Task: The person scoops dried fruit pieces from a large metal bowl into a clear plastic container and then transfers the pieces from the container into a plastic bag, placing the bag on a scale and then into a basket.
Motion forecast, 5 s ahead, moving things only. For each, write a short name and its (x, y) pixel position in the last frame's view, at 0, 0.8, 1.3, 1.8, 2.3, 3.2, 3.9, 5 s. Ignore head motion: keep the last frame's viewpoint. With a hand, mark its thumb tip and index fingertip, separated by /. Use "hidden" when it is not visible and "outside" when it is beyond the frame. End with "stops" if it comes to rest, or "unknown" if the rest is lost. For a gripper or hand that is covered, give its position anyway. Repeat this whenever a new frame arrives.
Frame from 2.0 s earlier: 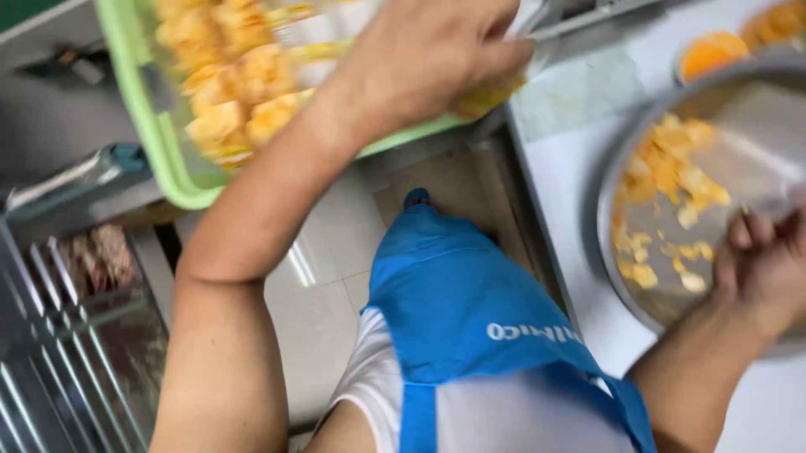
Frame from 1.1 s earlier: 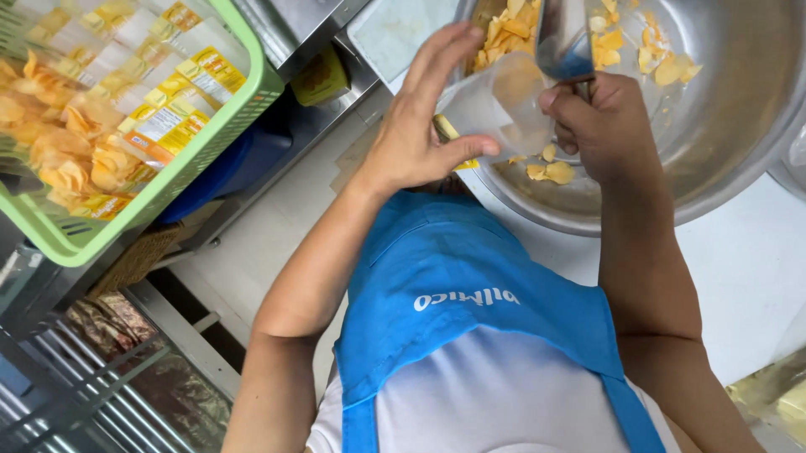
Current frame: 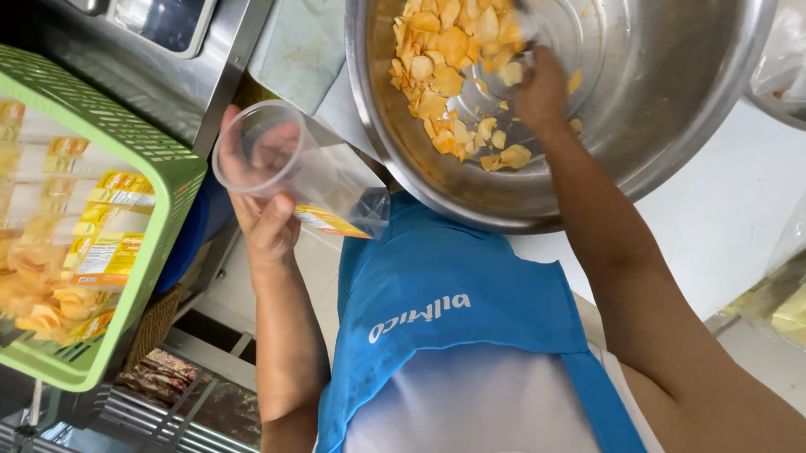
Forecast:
metal scoop: (525, 28) (473, 139) (473, 151) (564, 120) (491, 111) (541, 169) (486, 95) (539, 100)
clear plastic cup: (271, 154) (265, 145) (309, 153) (406, 147) (406, 137) (342, 128) (345, 129) (367, 136)
clear plastic bag with yellow label: (338, 201) (323, 193) (331, 202) (373, 169) (360, 172) (336, 178) (338, 181) (342, 182)
left hand: (285, 206)/(234, 113) (288, 187)/(228, 111) (344, 185)/(242, 120) (428, 177)/(351, 111) (433, 171)/(357, 102) (381, 155)/(259, 106) (380, 161)/(265, 108) (398, 173)/(285, 108)
right hand: (529, 68)/(526, 51) (513, 162)/(504, 149) (510, 165)/(501, 157) (654, 133)/(634, 103) (570, 102)/(610, 126) (585, 167)/(595, 171) (507, 132)/(503, 121) (604, 136)/(592, 110)

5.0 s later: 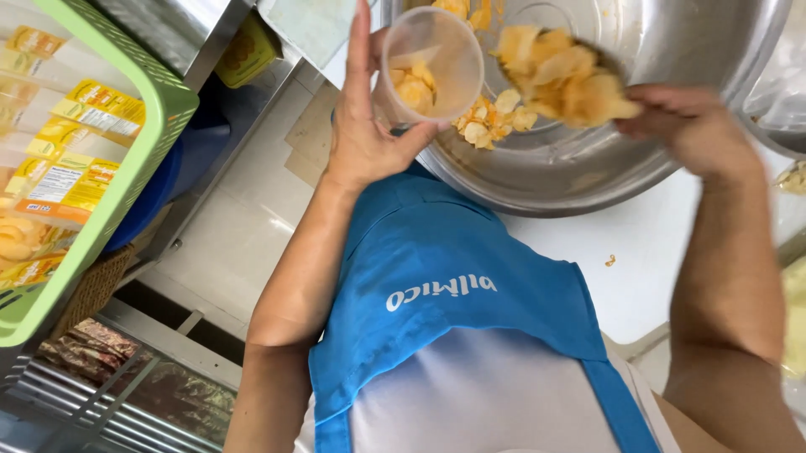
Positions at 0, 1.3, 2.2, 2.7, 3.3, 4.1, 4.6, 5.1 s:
metal scoop: (573, 78) (631, 3) (508, 94) (474, 136) (619, 47) (516, 22) (458, 7) (448, 28)
clear plastic cup: (431, 67) (406, 74) (407, 71) (415, 75) (434, 74) (439, 71) (429, 89) (422, 85)
clear plastic bag with yellow label: (393, 116) (386, 129) (387, 128) (392, 127) (399, 122) (403, 118) (394, 132) (388, 133)
left hand: (449, 117)/(355, 14) (432, 117)/(334, 22) (436, 117)/(337, 32) (440, 117)/(348, 36) (448, 117)/(366, 30) (457, 112)/(371, 21) (444, 130)/(367, 42) (436, 128)/(355, 45)
right hand: (632, 120)/(623, 95) (632, 48)/(628, 41) (533, 123)/(528, 112) (506, 150)/(496, 154) (699, 68)/(683, 57) (650, 18)/(628, 21) (471, 75)/(488, 74) (471, 69)/(503, 101)

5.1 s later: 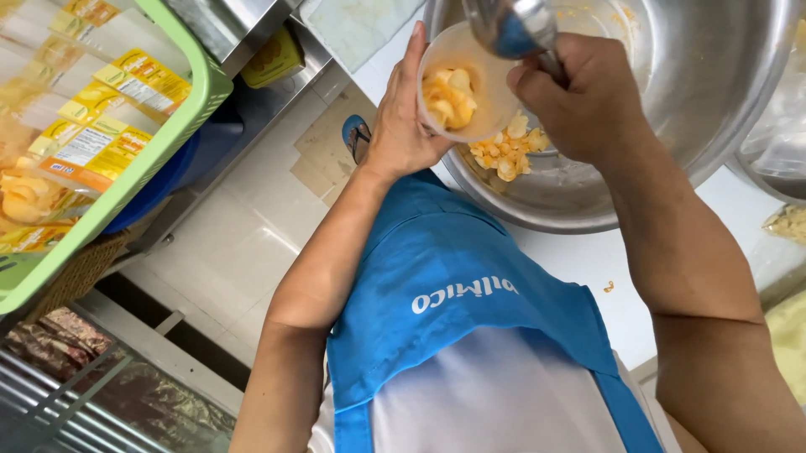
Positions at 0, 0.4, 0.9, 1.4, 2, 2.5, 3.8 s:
metal scoop: (510, 25) (584, 39) (561, 130) (512, 171) (682, 73) outside outside
clear plastic cup: (467, 83) (476, 82) (465, 85) (468, 85) (484, 76) (472, 57) (557, 61)
clear plastic bag with yellow label: (428, 126) (426, 105) (421, 108) (423, 107) (432, 100) (428, 99) (516, 87)
left hand: (472, 128)/(414, 37) (456, 123)/(398, 42) (463, 118)/(402, 44) (464, 118)/(415, 47) (464, 123)/(403, 43) (455, 126)/(399, 40) (531, 157)/(498, 34)
right hand: (524, 67)/(554, 97) (582, 61)/(596, 57) (591, 155)/(591, 149) (550, 184)/(539, 186) (747, 91)/(737, 104) outside (590, 76)/(584, 82)

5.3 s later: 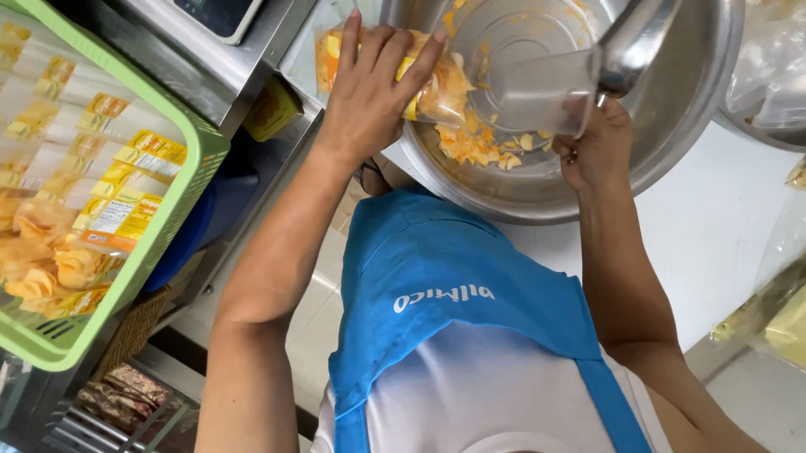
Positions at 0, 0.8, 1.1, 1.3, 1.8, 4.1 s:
metal scoop: (633, 40) (602, 45) (570, 49) (601, 67) (603, 69) (621, 31)
clear plastic cup: (548, 93) (527, 99) (507, 109) (531, 127) (518, 121) (516, 93)
clear plastic bag with yellow label: (401, 76) (400, 67) (403, 65) (407, 63) (431, 46) outside
left hand: (381, 69)/(441, 38) (384, 69)/(425, 21) (383, 68)/(424, 21) (407, 91)/(383, 3) (423, 84)/outside outside
right hand: (563, 103)/(579, 112) (567, 90)/(576, 111) (545, 100)/(565, 130) (562, 120)/(565, 141) (554, 124)/(553, 140) (550, 96)/(552, 113)

